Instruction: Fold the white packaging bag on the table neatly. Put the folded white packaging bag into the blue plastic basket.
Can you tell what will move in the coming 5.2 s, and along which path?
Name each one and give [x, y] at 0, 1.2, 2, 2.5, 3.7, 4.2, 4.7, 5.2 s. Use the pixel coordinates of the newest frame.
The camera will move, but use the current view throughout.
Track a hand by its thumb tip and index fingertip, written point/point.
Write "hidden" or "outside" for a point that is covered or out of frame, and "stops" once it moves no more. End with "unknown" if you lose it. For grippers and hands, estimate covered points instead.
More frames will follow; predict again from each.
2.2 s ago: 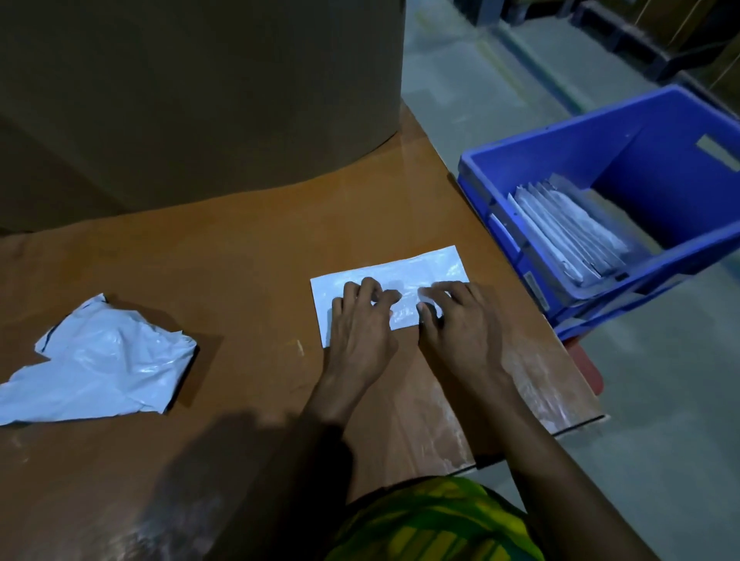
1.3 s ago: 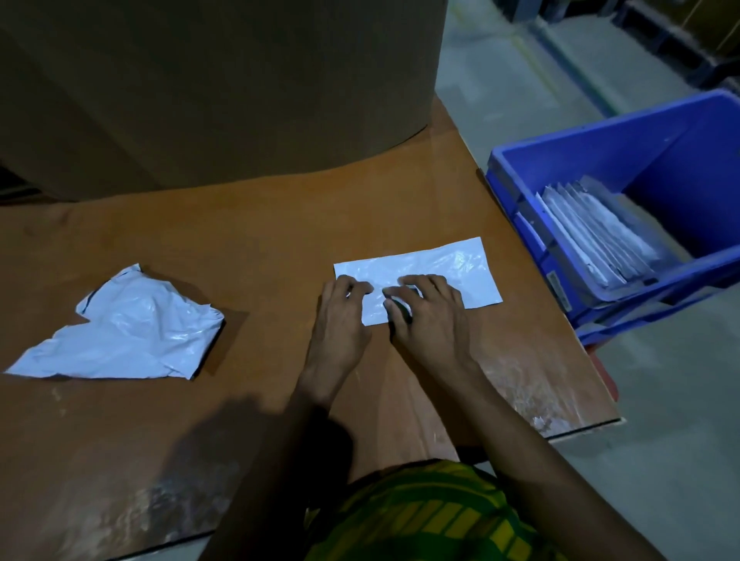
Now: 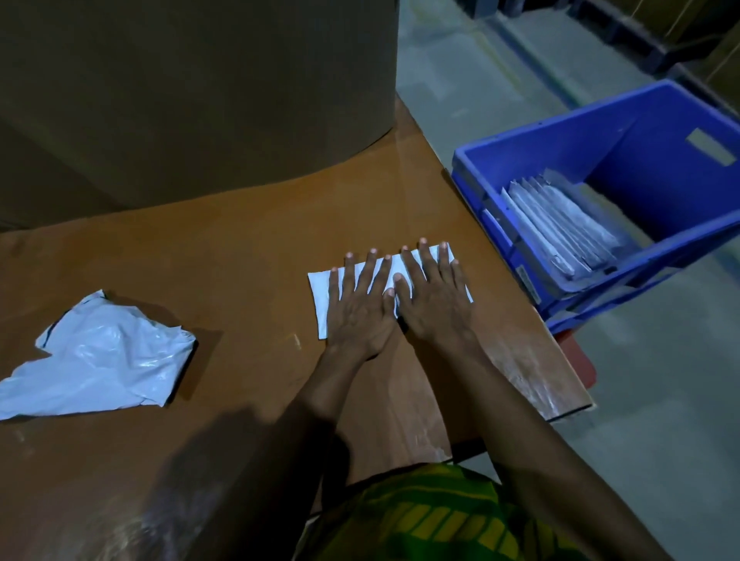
white plastic packaging bag: [393, 285] [387, 284] [384, 292] [385, 285] [383, 296] [439, 252] [640, 139] [600, 209]
left hand: [386, 290]/[383, 259] [378, 279]/[365, 246] [342, 284]/[327, 256] [341, 295]/[318, 269] [370, 301]/[359, 262] [413, 224]/[416, 218] [583, 127]/[597, 123] [568, 181]/[586, 179]
right hand: [401, 283]/[413, 250] [394, 274]/[396, 243] [396, 276]/[400, 245] [377, 288]/[377, 257] [388, 287]/[387, 234] [472, 235]/[479, 232] [691, 157]/[683, 159] [627, 208]/[625, 207]

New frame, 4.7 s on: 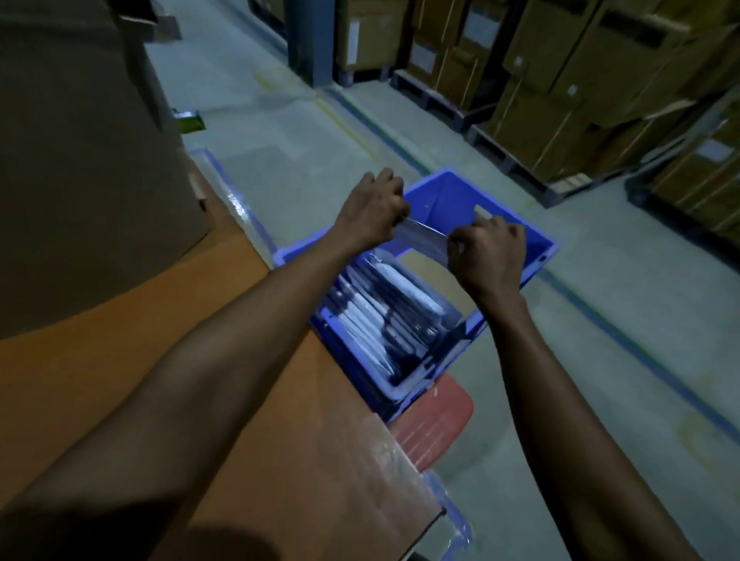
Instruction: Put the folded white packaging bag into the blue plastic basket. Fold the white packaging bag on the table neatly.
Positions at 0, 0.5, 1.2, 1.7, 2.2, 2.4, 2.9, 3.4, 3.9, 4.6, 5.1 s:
white plastic packaging bag: [423, 239] [423, 280] [421, 278] hidden hidden hidden hidden hidden hidden hidden hidden
white plastic packaging bag: outside outside outside outside outside outside outside [125, 485] [153, 455] stops
left hand: [381, 225]/[392, 221] [393, 257]/[408, 252] [376, 240]/[392, 229] [15, 452]/[32, 419] outside outside outside [84, 509]/[83, 489] [118, 482]/[95, 441] [128, 477]/[108, 430] [82, 487]/[88, 439]
right hand: [465, 249]/[460, 251] [444, 277]/[443, 274] [436, 239]/[436, 237] [137, 393]/[134, 383] outside outside outside [194, 438]/[172, 419] [153, 460]/[162, 410] [158, 434]/[169, 385] [157, 437]/[168, 389]

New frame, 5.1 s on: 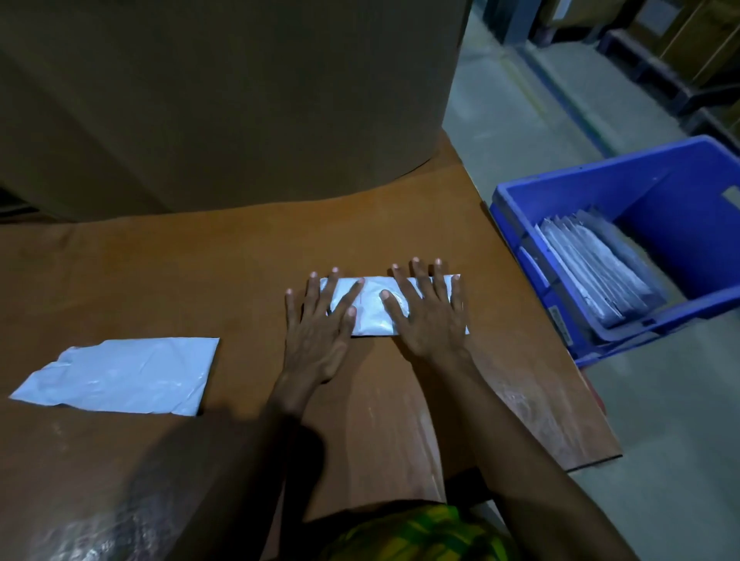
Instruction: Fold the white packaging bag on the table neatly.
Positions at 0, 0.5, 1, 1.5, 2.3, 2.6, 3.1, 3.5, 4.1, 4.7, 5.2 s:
white plastic packaging bag: [390, 305] [389, 303] [388, 305] [392, 302] [395, 310] [390, 310] [389, 311] [386, 309] [391, 313] [402, 325] [403, 322]
left hand: [348, 308]/[355, 279] [298, 300]/[309, 293] [377, 291]/[376, 260] [383, 300]/[383, 266] [374, 317]/[378, 294] [368, 340]/[371, 332] [337, 318]/[347, 306] [369, 320]/[366, 283] [375, 339]/[369, 303] [357, 281]/[362, 278] [380, 327]/[385, 311]
right hand: [393, 296]/[403, 267] [328, 312]/[333, 280] [400, 293]/[401, 267] [401, 298]/[408, 269] [425, 316]/[427, 307] [426, 335]/[426, 332] [390, 321]/[383, 310] [392, 319]/[399, 281] [414, 338]/[422, 314] [449, 273]/[450, 272] [411, 320]/[408, 309]

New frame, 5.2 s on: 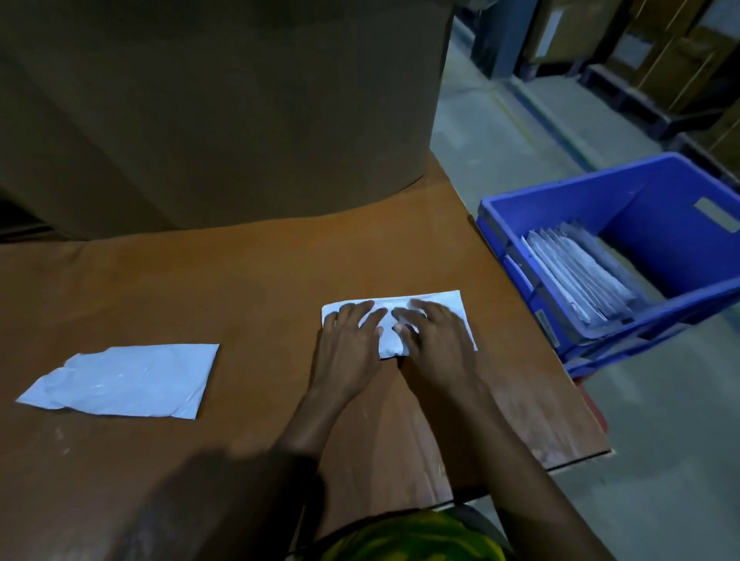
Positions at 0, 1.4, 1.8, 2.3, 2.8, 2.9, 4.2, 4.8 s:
left hand: [373, 329]/[378, 316] [376, 342]/[384, 335] [339, 336]/[351, 325] [329, 337]/[342, 319] [327, 334]/[339, 324] [344, 337]/[355, 329] [365, 326]/[365, 302] [354, 317]/[362, 302]
right hand: [403, 322]/[400, 314] [409, 321]/[415, 301] [369, 331]/[369, 307] [351, 334]/[355, 308] [360, 327]/[358, 309] [389, 330]/[389, 318] [401, 324]/[401, 301] [408, 313]/[409, 305]

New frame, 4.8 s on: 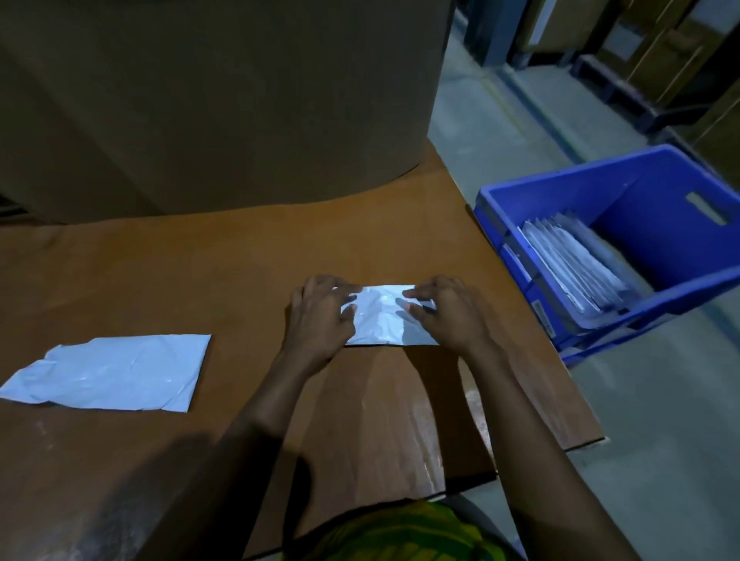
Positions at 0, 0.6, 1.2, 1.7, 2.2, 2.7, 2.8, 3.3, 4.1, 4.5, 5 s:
left hand: [351, 307]/[359, 292] [359, 327]/[364, 319] [317, 337]/[332, 328] [369, 313]/[364, 280] [371, 319]/[368, 291] [340, 365]/[353, 322] [332, 352]/[347, 323] [343, 295]/[341, 294] [374, 328]/[369, 291] [377, 342]/[368, 305] [342, 386]/[363, 345]
right hand: [406, 303]/[407, 295] [407, 333]/[409, 321] [362, 324]/[360, 315] [388, 313]/[389, 288] [388, 315]/[389, 288] [414, 346]/[413, 323] [418, 342]/[413, 325] [434, 275]/[428, 273] [388, 325]/[393, 293] [399, 338]/[408, 299] [435, 347]/[430, 348]

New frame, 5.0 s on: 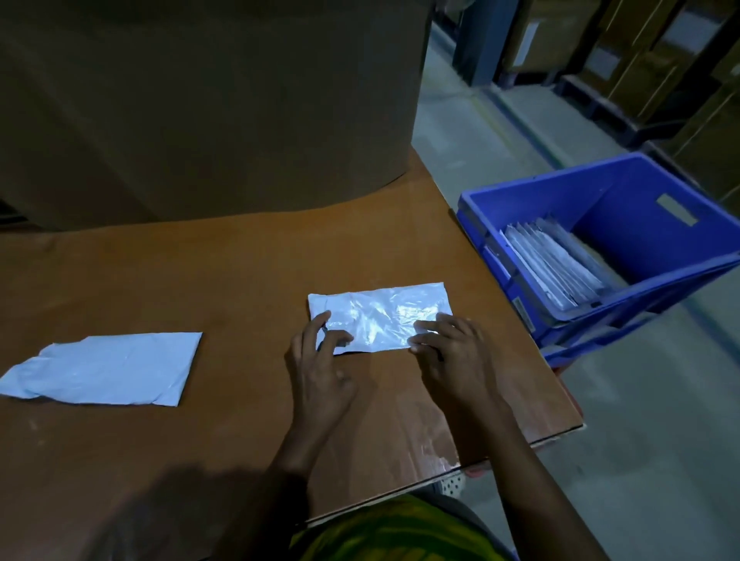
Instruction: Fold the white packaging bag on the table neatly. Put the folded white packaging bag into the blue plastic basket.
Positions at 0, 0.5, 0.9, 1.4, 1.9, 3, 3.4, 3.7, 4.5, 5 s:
white plastic packaging bag: [380, 318] [378, 302] [386, 311] [385, 314] [385, 312] [385, 314] [396, 308] [484, 254] [595, 252] [593, 273]
left hand: [329, 379]/[349, 339] [324, 280]/[323, 269] [361, 304]/[361, 282] [366, 316]/[363, 291] [372, 347]/[377, 327] [361, 319]/[349, 278] [366, 300]/[360, 295] [450, 218]/[446, 214] [553, 231]/[560, 230] [570, 241]/[575, 244]
right hand: [419, 342]/[414, 342] [440, 282]/[437, 268] [391, 298]/[386, 286] [386, 318]/[381, 290] [406, 336]/[404, 326] [398, 316]/[404, 270] [423, 285]/[428, 283] [521, 238]/[526, 237] [630, 248]/[629, 245] [595, 252]/[594, 262]

